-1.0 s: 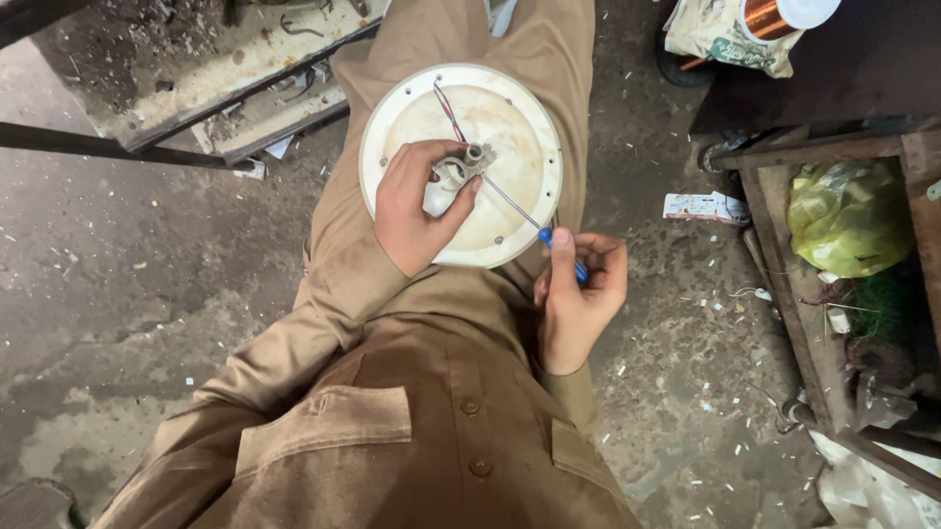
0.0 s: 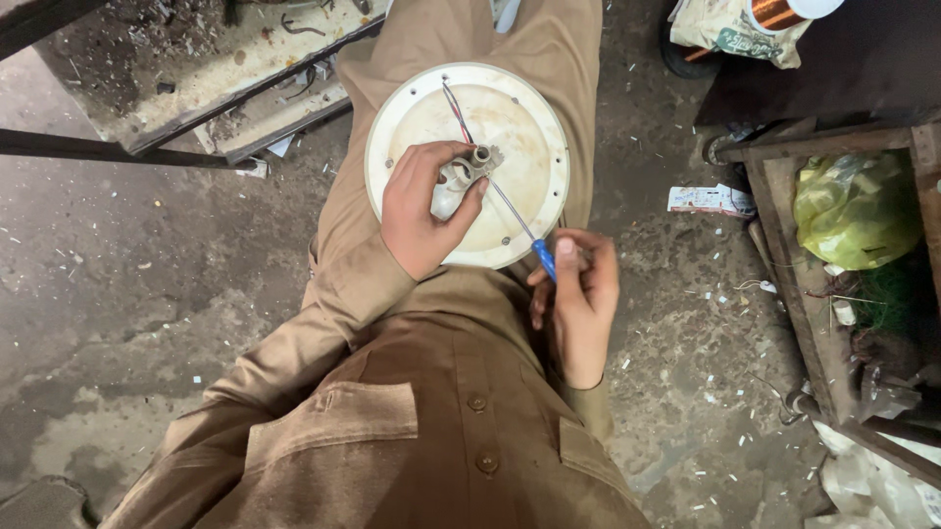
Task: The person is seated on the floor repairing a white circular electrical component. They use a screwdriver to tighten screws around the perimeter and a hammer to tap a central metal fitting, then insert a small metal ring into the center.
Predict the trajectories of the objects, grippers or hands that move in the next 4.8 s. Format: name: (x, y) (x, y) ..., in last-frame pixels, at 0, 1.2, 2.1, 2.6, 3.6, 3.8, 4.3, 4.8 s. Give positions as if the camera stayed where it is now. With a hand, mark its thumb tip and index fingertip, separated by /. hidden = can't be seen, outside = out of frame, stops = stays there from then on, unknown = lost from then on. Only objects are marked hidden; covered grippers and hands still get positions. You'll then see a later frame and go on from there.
blue-handled screwdriver: (534, 240) (543, 235) (533, 238) (533, 240) (514, 246) (518, 241) (535, 226) (530, 238)
left hand: (482, 184)/(465, 150) (481, 184)/(466, 155) (481, 185)/(469, 150) (482, 186)/(472, 150) (479, 190)/(468, 162) (482, 194)/(465, 159) (486, 190)/(456, 124) (487, 191)/(461, 130)
right hand: (559, 250)/(565, 236) (557, 249)/(584, 228) (559, 244)/(561, 231) (545, 247)/(518, 264) (526, 237)/(512, 257) (530, 235)/(512, 252) (527, 236)/(522, 226) (524, 237)/(528, 212)

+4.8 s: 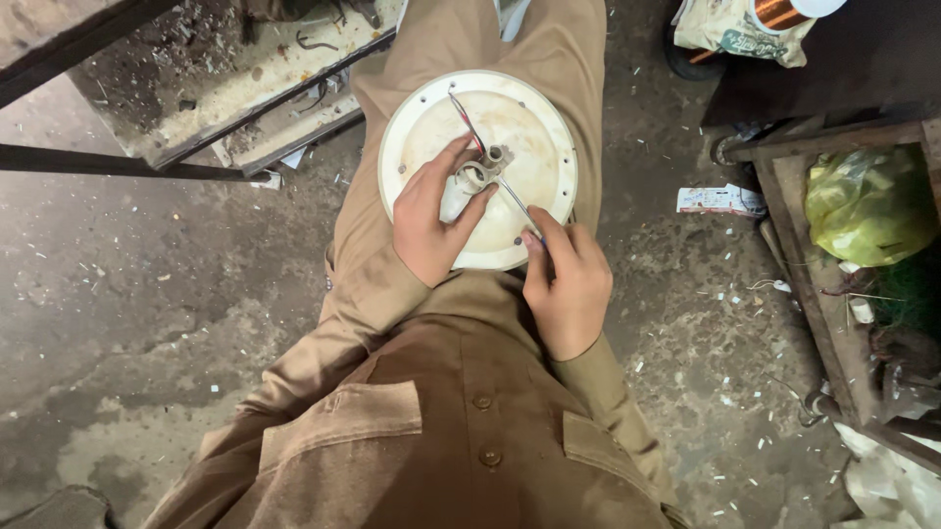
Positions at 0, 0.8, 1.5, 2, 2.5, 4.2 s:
white circular fan motor housing: (478, 169) (484, 172) (483, 175) (485, 175) (486, 168) (485, 197)
blue-handled screwdriver: (537, 235) (537, 228) (539, 223) (541, 223) (529, 234) outside
left hand: (492, 190)/(465, 132) (499, 193)/(484, 150) (499, 197)/(485, 157) (499, 196)/(488, 157) (493, 193)/(487, 154) (497, 216)/(478, 174)
right hand: (531, 234)/(534, 209) (543, 241)/(534, 210) (541, 245)/(530, 199) (542, 232)/(529, 197) (531, 216)/(509, 224) outside

